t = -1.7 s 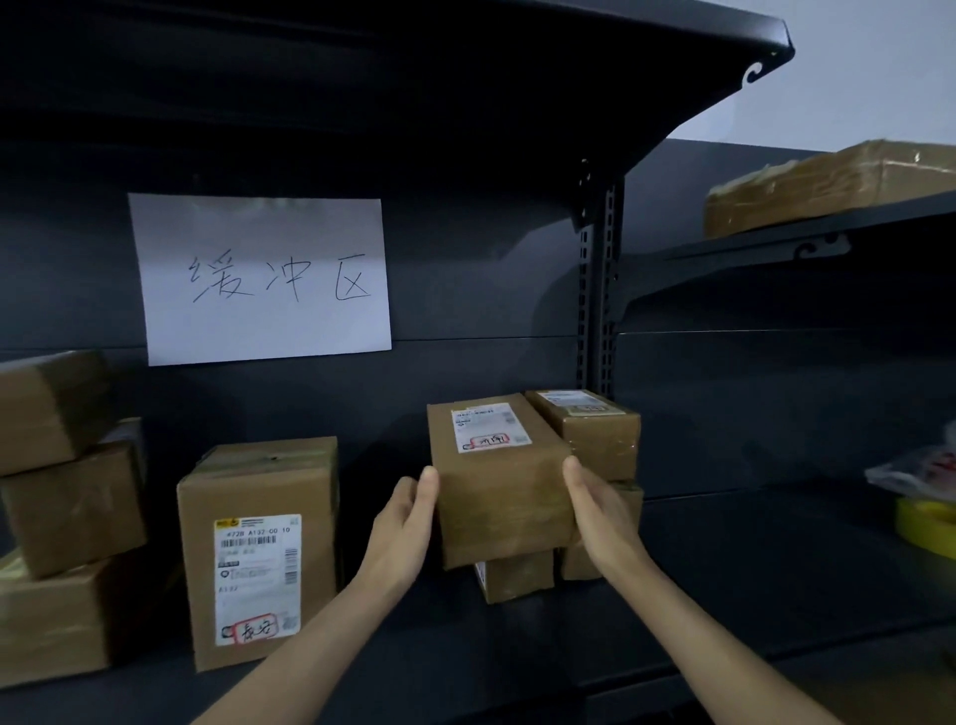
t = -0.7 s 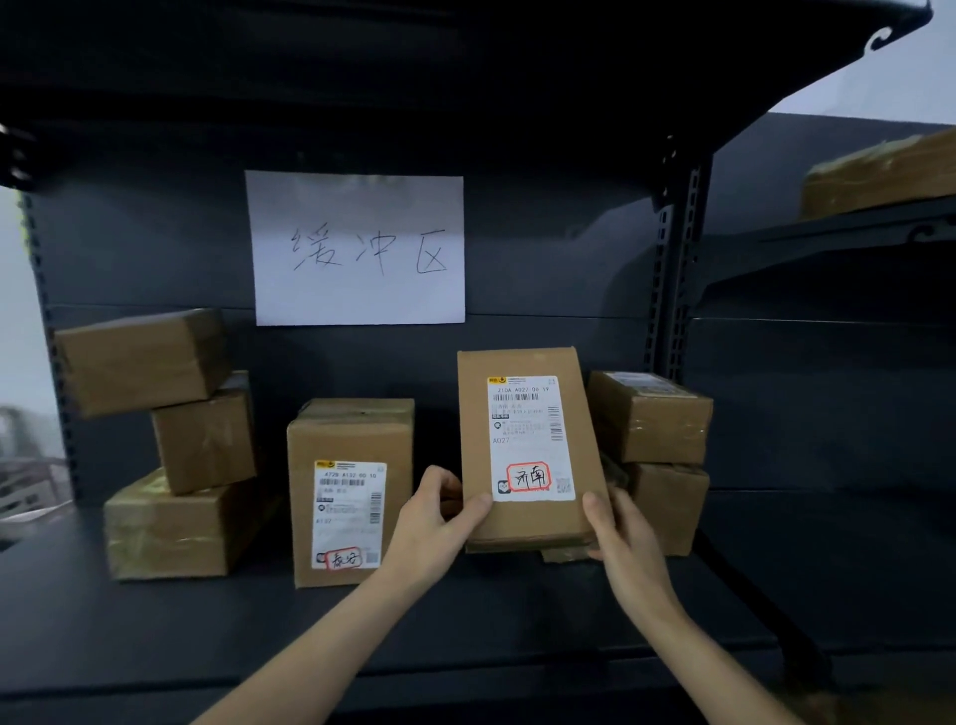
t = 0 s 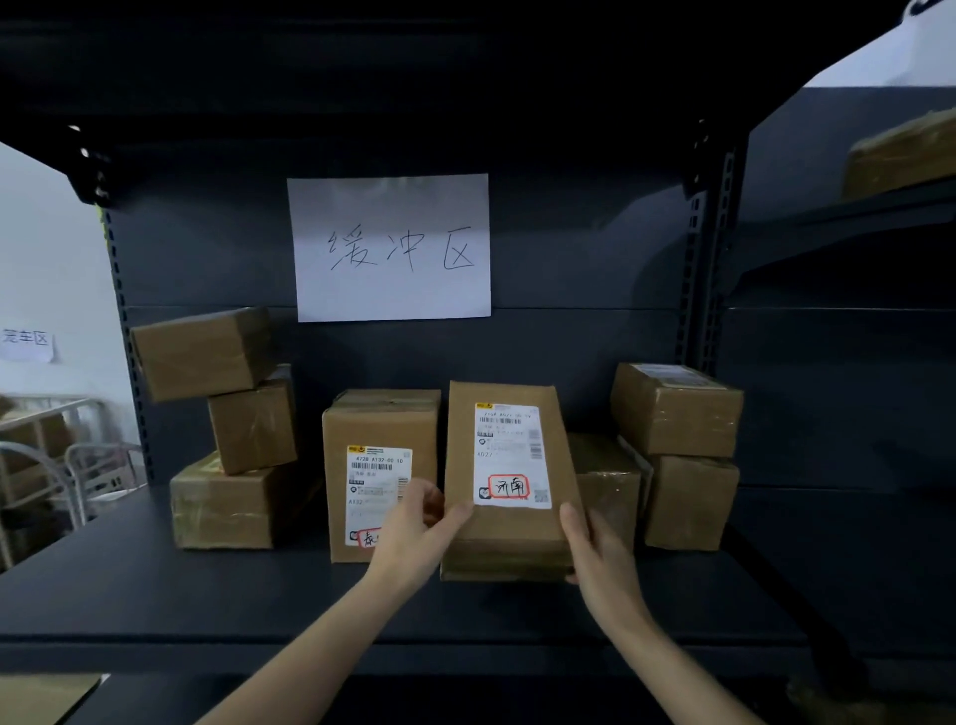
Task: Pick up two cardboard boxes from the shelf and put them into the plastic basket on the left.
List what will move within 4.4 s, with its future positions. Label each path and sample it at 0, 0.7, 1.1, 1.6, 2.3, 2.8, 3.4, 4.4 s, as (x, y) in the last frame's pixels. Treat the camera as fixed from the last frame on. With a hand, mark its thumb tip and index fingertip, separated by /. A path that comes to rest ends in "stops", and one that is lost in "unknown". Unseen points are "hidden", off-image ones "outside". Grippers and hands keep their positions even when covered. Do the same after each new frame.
long cardboard box with white label: (508, 478) (467, 490) (464, 482) stops
small cardboard box with large label: (608, 481) (608, 481) (608, 481) (608, 481) (602, 491) (603, 514) (615, 526) (630, 542)
left hand: (469, 497)/(448, 492) (430, 474)/(417, 472) (434, 469)/(414, 460) (573, 487)/(570, 465) (583, 522)/(569, 478) (587, 536)/(601, 487) (574, 529)/(565, 509) (572, 589)/(573, 535)
right hand: (562, 502)/(552, 508) (503, 481)/(505, 482) (507, 475)/(514, 477) (634, 491)/(638, 478) (629, 519)/(636, 495) (639, 575)/(634, 587) (668, 509)/(666, 504) (648, 602)/(660, 556)

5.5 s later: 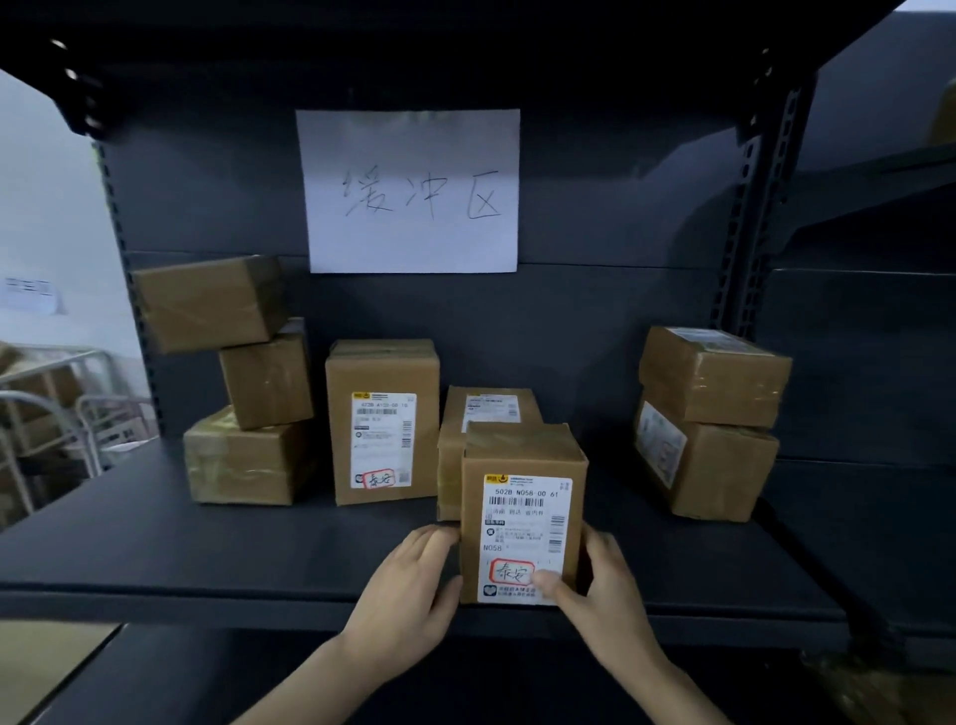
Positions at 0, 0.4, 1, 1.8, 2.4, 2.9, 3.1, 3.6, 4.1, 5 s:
small cardboard box with large label: (521, 513) (403, 504) (372, 473) (489, 450) (483, 435) (482, 436) (473, 446) (458, 453) (464, 450) (481, 441)
left hand: (465, 563)/(472, 520) (365, 557)/(352, 536) (334, 518)/(321, 503) (450, 483)/(450, 468) (376, 471)/(330, 447) (391, 467)/(325, 419) (402, 470)/(341, 420) (404, 473)/(352, 431) (446, 492)/(421, 447) (430, 479)/(406, 446)
right hand: (533, 569)/(554, 512) (422, 549)/(435, 498) (422, 514)/(445, 461) (507, 482)/(515, 455) (502, 456)/(517, 435) (493, 462)/(504, 439) (488, 470)/(498, 444) (473, 474)/(490, 444) (480, 480)/(489, 453) (495, 465)/(501, 447)

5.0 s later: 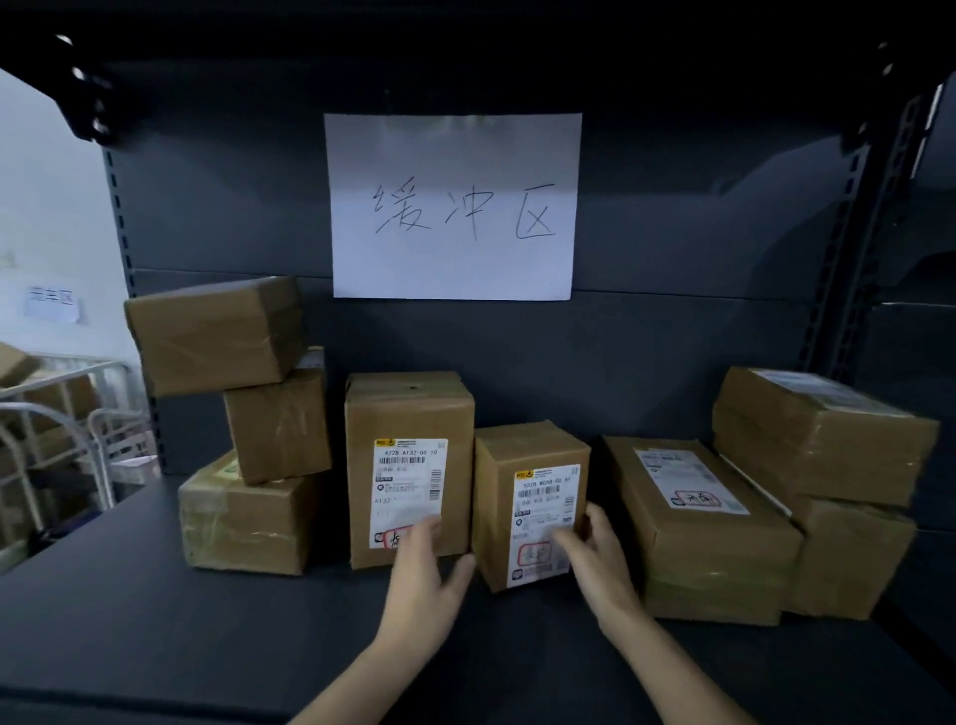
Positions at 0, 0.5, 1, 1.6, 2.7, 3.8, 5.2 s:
large cardboard box with white label: (409, 468) (406, 465) (413, 479) (384, 545) hidden hidden hidden
small cardboard box with large label: (530, 502) (515, 478) (529, 499) (549, 555) outside hidden hidden
left hand: (470, 551)/(440, 505) (397, 530)/(357, 489) (395, 553)/(361, 510) (368, 644)/(323, 603) unknown
right hand: (547, 532)/(554, 508) (510, 515)/(527, 483) (533, 545)/(549, 503) (568, 620)/(588, 567) outside unknown

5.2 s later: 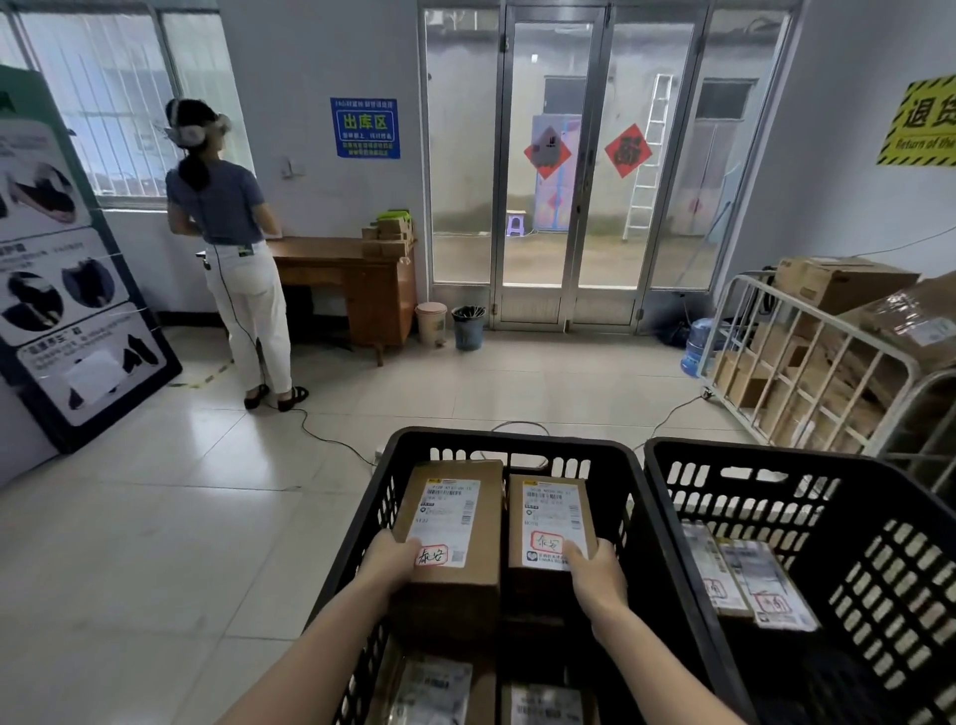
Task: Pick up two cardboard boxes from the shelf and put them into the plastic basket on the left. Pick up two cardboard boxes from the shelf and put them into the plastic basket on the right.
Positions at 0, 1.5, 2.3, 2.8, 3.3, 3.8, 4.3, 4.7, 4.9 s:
left hand: (416, 542)/(408, 540) (468, 533)/(449, 491) (526, 626)/(505, 553) outside/(608, 661) outside unknown
right hand: (569, 542)/(578, 543) (530, 535)/(529, 507) (594, 632)/(591, 564) outside/(765, 691) outside unknown

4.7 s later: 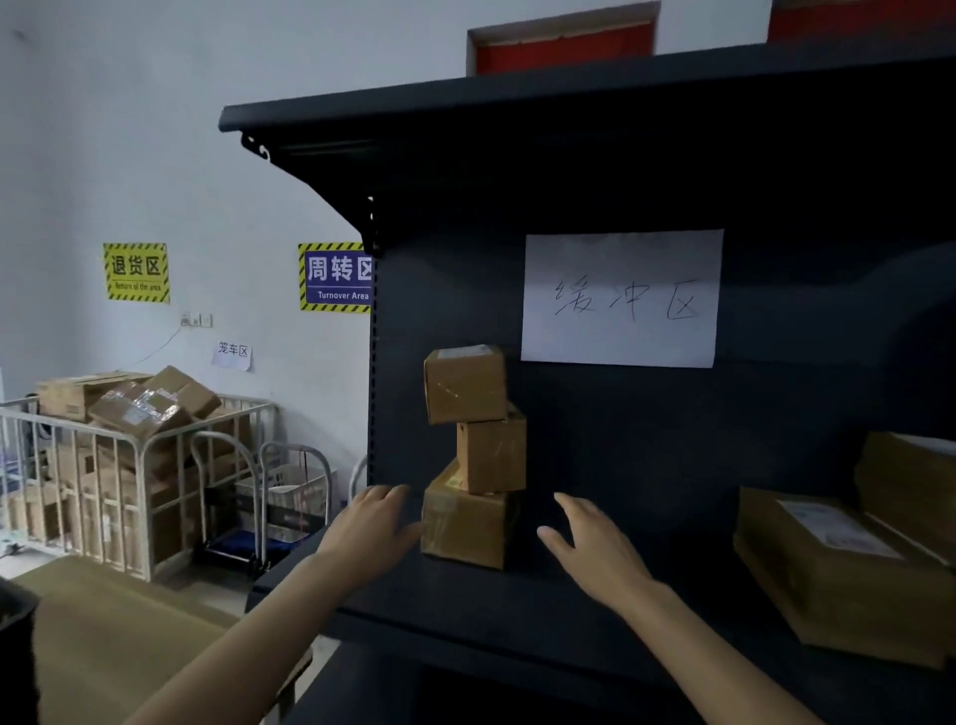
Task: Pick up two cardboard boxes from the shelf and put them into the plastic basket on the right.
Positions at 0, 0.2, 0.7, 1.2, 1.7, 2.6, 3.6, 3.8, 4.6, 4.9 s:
cardboard box with scribbled label: (465, 384) (465, 384) (465, 384) (474, 378) (584, 456) (638, 535) stops
small cardboard box with sideways label: (491, 451) (491, 451) (491, 451) (491, 451) (491, 451) (491, 451) (490, 443) (491, 445) (535, 474) (572, 519)
left hand: (424, 515)/(409, 472) (433, 465)/(414, 425) (432, 402)/(411, 383) (461, 389)/(447, 356) (551, 482)/(544, 466) (560, 576)/(549, 527) (457, 451)/(441, 424) (467, 414)/(464, 420) (496, 528)/(491, 487) (539, 572)/(532, 524)
right hand: (538, 521)/(553, 481) (530, 471)/(545, 436) (495, 384)/(515, 366) (495, 368)/(498, 370) (610, 502)/(620, 494) (641, 614)/(668, 573) (504, 427)/(524, 407) (507, 412)/(522, 416) (527, 526)/(550, 479) (568, 573)/(592, 527)

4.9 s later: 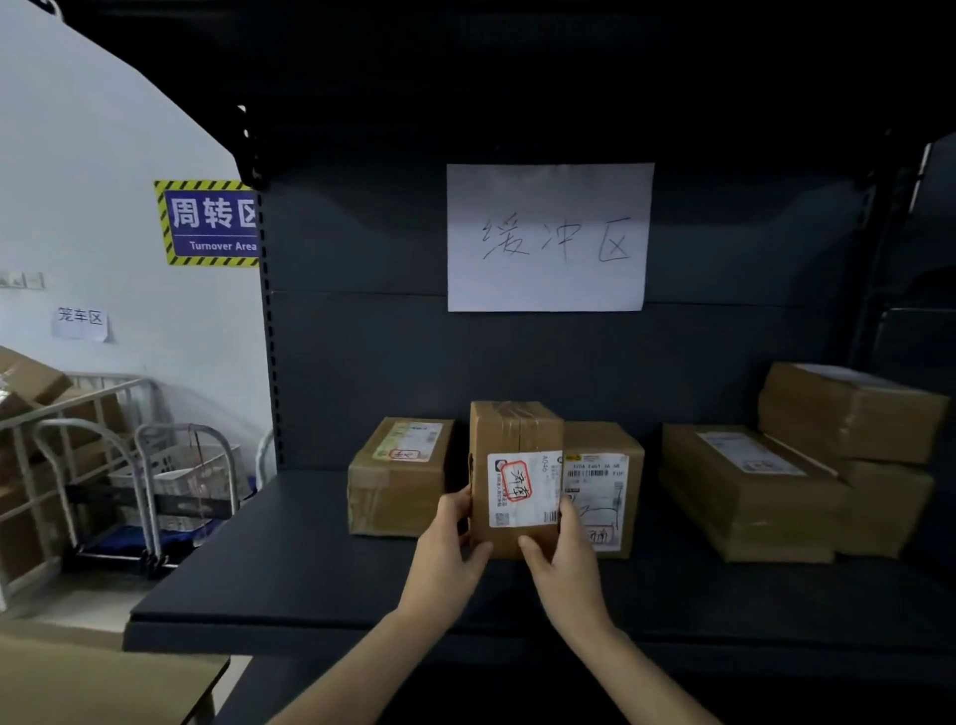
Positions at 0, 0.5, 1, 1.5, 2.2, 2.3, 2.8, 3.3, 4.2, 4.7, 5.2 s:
cardboard box with scribbled label: (602, 487) (602, 487) (602, 487) (600, 487) (591, 472) (582, 472) (456, 490) (75, 583) outside outside outside
small cardboard box with sideways label: (515, 477) (520, 500) (521, 501) (514, 482) (492, 473) (478, 476) (326, 520) outside hidden outside outside
left hand: (489, 541)/(477, 490) (495, 559)/(479, 499) (520, 565)/(482, 490) (513, 543)/(480, 481) (496, 535)/(469, 485) (484, 534)/(455, 486) (331, 577)/(300, 536) outside unknown
right hand: (519, 537)/(540, 485) (550, 568)/(571, 512) (629, 553)/(658, 502) (603, 545)/(610, 495) (594, 528)/(600, 479) (582, 529)/(590, 484) (469, 539)/(465, 495) (118, 644)/(102, 616) outside outside outside

